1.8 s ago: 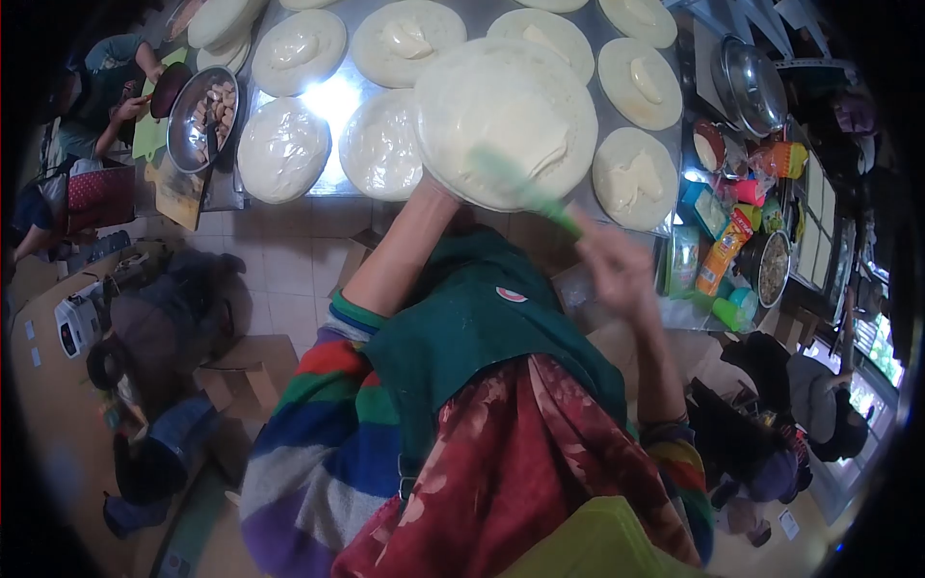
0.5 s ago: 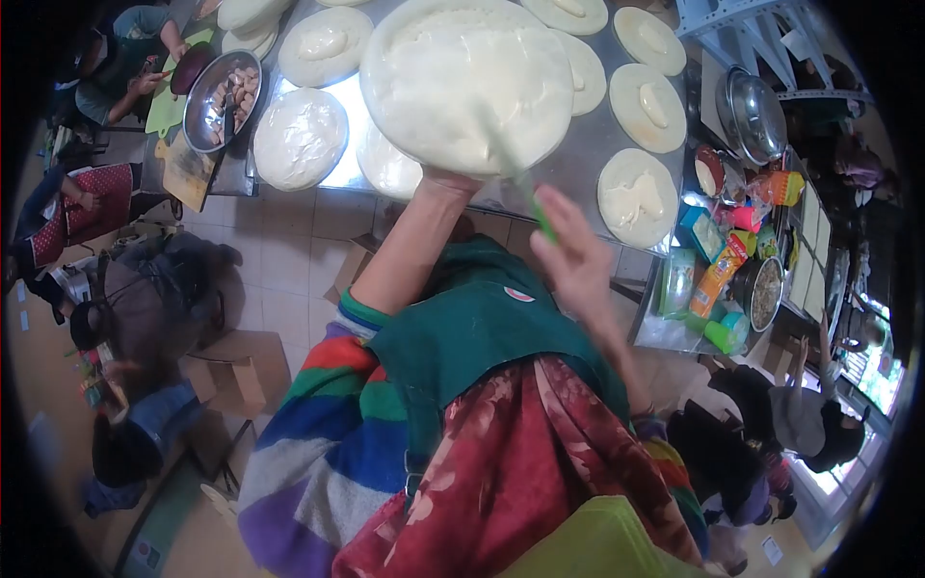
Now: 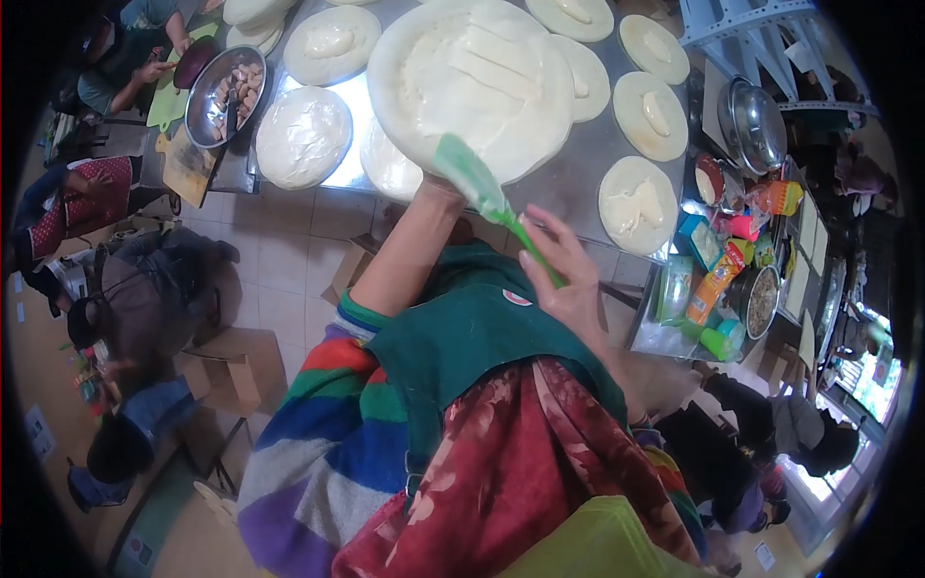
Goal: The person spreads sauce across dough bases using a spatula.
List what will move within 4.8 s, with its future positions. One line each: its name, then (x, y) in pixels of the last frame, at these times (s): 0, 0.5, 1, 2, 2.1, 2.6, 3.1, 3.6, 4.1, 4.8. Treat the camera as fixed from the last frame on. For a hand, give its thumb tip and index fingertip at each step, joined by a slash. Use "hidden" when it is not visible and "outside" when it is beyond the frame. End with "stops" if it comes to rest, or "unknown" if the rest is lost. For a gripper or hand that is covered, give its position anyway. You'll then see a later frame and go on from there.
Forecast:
green spatula: (499, 210) (504, 215) (495, 211) (527, 126) (446, 223) (557, 126) (502, 202) (534, 219) (647, 251) (620, 295)
round dough base with sauce: (470, 91) (470, 89) hidden hidden hidden (473, 121) hidden hidden hidden hidden
right hand: (532, 249)/(530, 213) (536, 258)/(534, 222) (541, 261)/(533, 224) (576, 184)/(564, 151) (528, 249)/(509, 221) (593, 187)/(589, 153) (559, 248)/(548, 212) (559, 268)/(541, 240) (632, 279)/(646, 267) (613, 326)/(626, 312)

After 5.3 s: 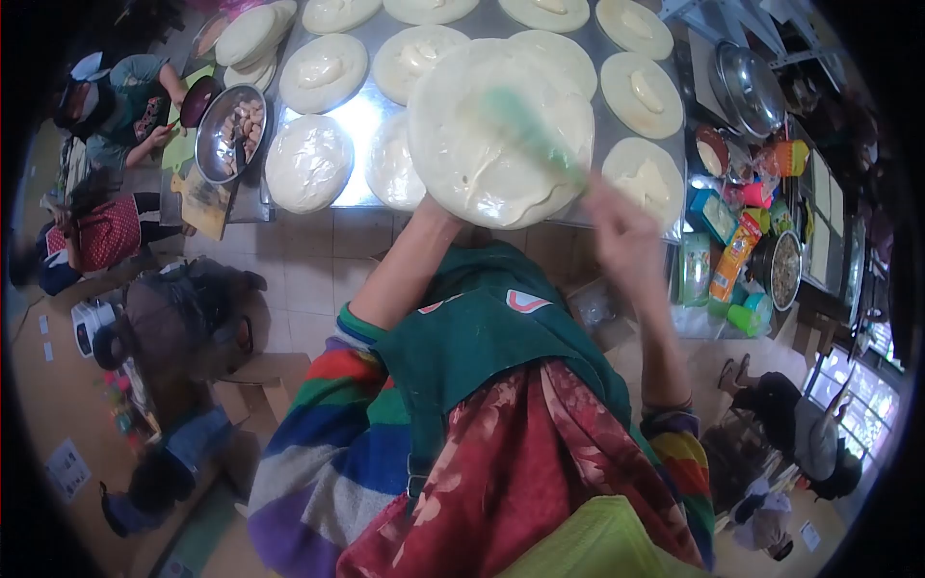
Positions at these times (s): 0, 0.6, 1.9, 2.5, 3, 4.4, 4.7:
green spatula: (549, 147) (540, 179) (638, 225) (639, 270) (624, 140) (704, 212) (639, 143)
right hand: (595, 204)/(589, 172) (581, 219)/(569, 187) (630, 255)/(641, 241) (648, 311)/(656, 290) (633, 192)/(613, 159) (687, 235)/(695, 222) (647, 183)/(653, 148)

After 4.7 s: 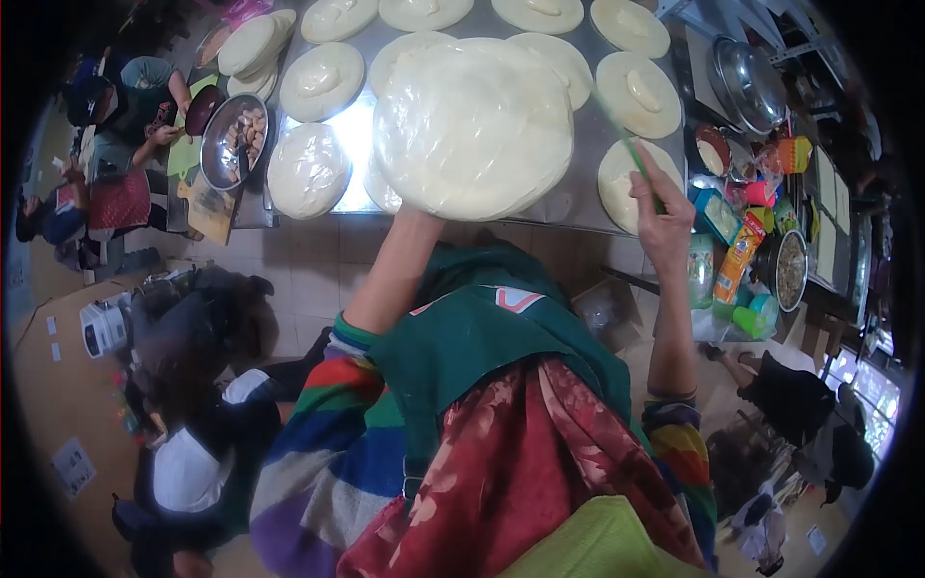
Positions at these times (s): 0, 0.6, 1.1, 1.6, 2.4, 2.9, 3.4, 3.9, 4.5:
green spatula: (626, 142) (574, 89) (538, 108) (484, 202) (548, 103) (522, 95) (409, 232) (496, 153) (483, 217)
right hand: (635, 182)/(640, 145) (572, 148)/(562, 110) (521, 169)/(521, 131) (501, 237)/(493, 204) (574, 174)/(565, 133) (546, 142)/(521, 106) (500, 243)/(476, 227) (548, 190)/(529, 157) (551, 243)/(526, 211)

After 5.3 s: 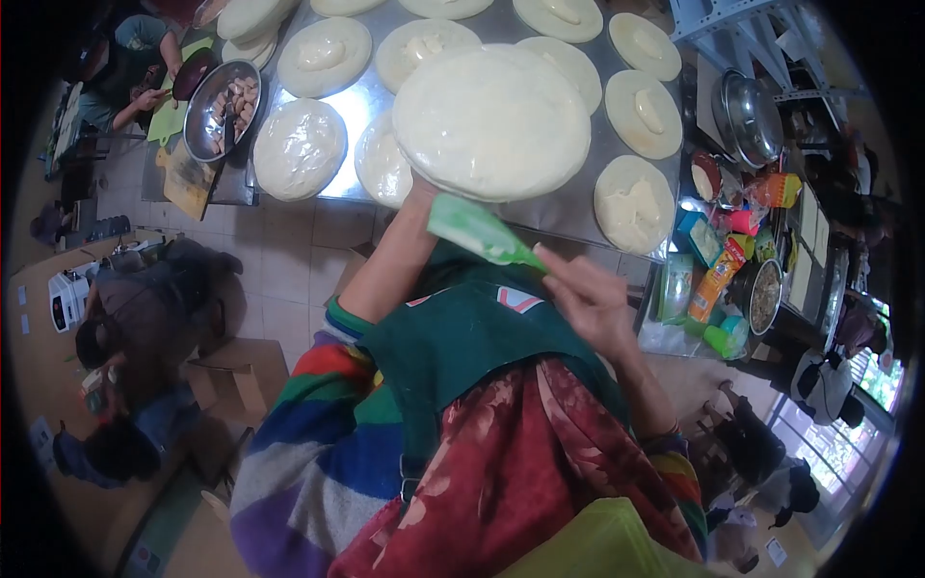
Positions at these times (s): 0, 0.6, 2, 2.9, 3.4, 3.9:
green spatula: (509, 247) (640, 198) (561, 227) (606, 165) (356, 42) (364, 51)
round dough base with sauce: hidden (513, 143) (539, 172) stops
right hand: (563, 269)/(557, 235) (629, 237)/(620, 211) (588, 265)/(585, 236) (605, 209)/(603, 190) (375, 62)/(369, 43) (372, 70)/(373, 53)

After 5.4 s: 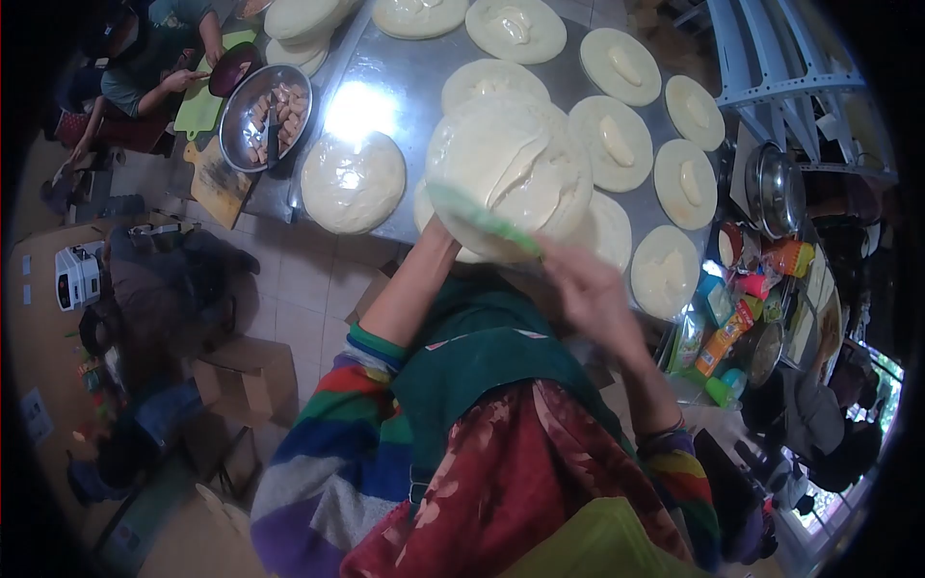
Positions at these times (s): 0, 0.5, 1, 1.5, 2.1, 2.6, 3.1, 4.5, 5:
green spatula: (502, 228) (591, 210) (553, 289) (590, 254) (642, 204) (612, 245) (678, 201) (587, 261) (549, 283)
round dough base with sauce: (509, 176) hidden hidden hidden (531, 164) (536, 159) (537, 163) (538, 156) (522, 148)
right hand: (555, 264)/(543, 233) (618, 269)/(617, 241) (604, 321)/(600, 294) (610, 300)/(615, 272) (609, 260)/(615, 226) (607, 306)/(615, 281) (655, 254)/(664, 216) (598, 305)/(606, 280) (560, 321)/(569, 291)

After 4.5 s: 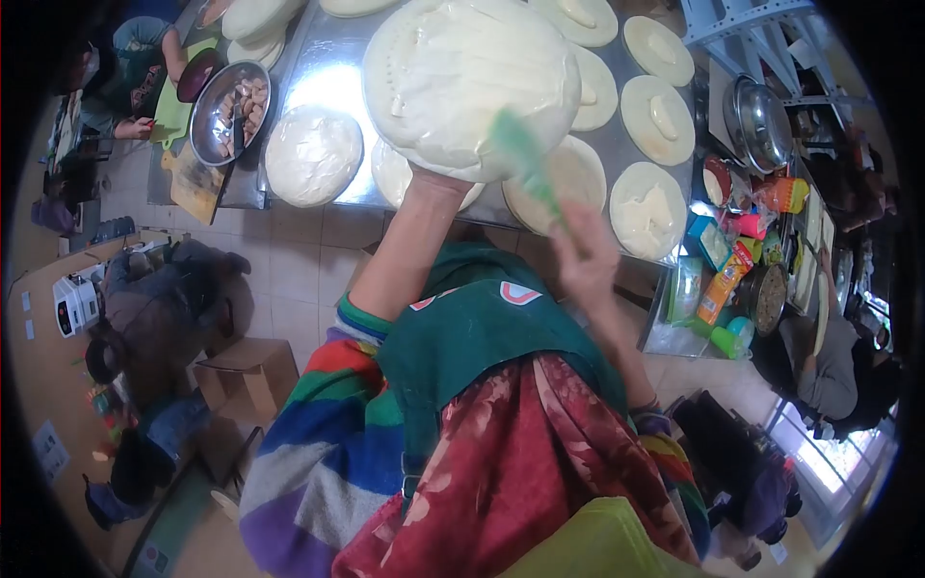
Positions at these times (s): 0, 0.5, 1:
green spatula: (536, 181) (501, 212) (488, 202)
round dough base with sauce: (471, 87) (450, 79) (456, 82)
right hand: (558, 228)/(559, 197) (520, 252)/(524, 218) (533, 245)/(528, 213)

